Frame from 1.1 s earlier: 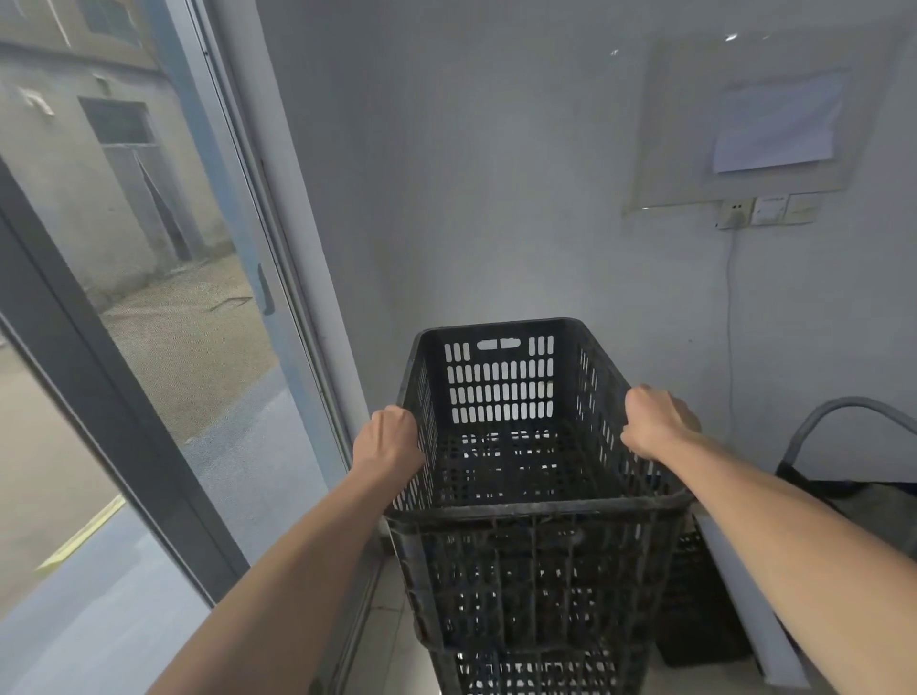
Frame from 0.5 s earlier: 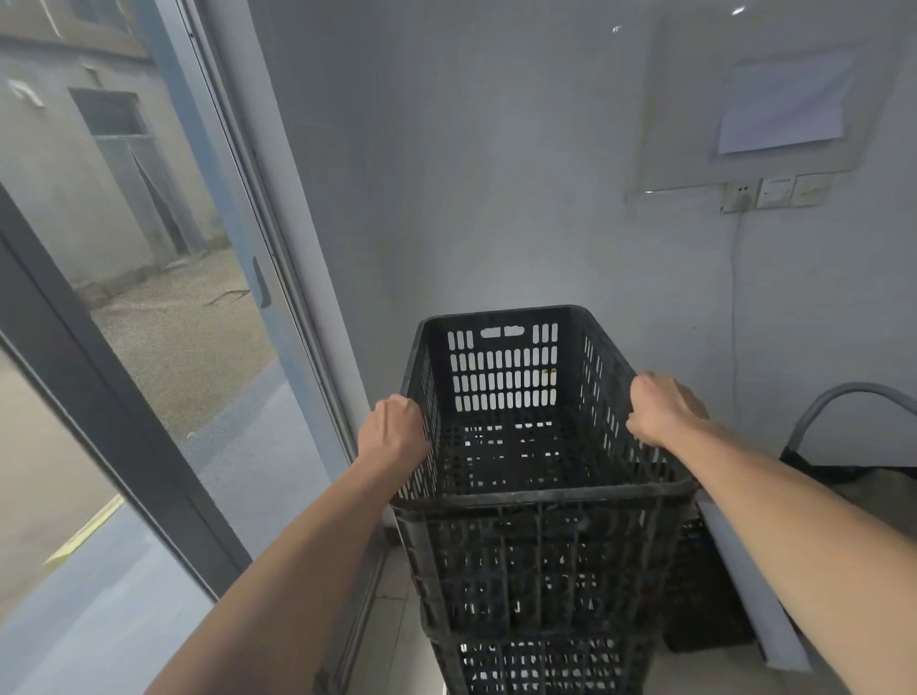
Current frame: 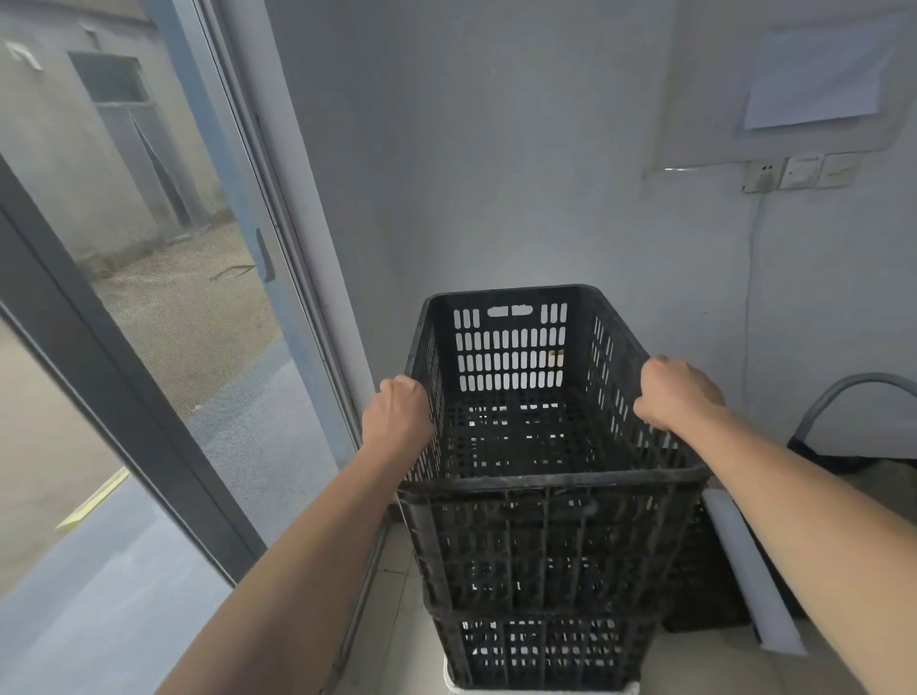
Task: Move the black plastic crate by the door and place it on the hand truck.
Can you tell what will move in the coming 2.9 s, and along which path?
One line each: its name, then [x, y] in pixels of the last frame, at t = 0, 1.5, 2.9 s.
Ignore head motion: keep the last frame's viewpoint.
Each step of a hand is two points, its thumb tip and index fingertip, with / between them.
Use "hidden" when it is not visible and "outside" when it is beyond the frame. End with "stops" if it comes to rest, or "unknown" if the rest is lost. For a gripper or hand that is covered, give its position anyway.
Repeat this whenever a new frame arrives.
left hand: [410, 415]/[406, 402] [403, 401]/[406, 395] [417, 396]/[410, 383]
right hand: [657, 404]/[661, 396] [644, 393]/[655, 376] [647, 404]/[664, 359]

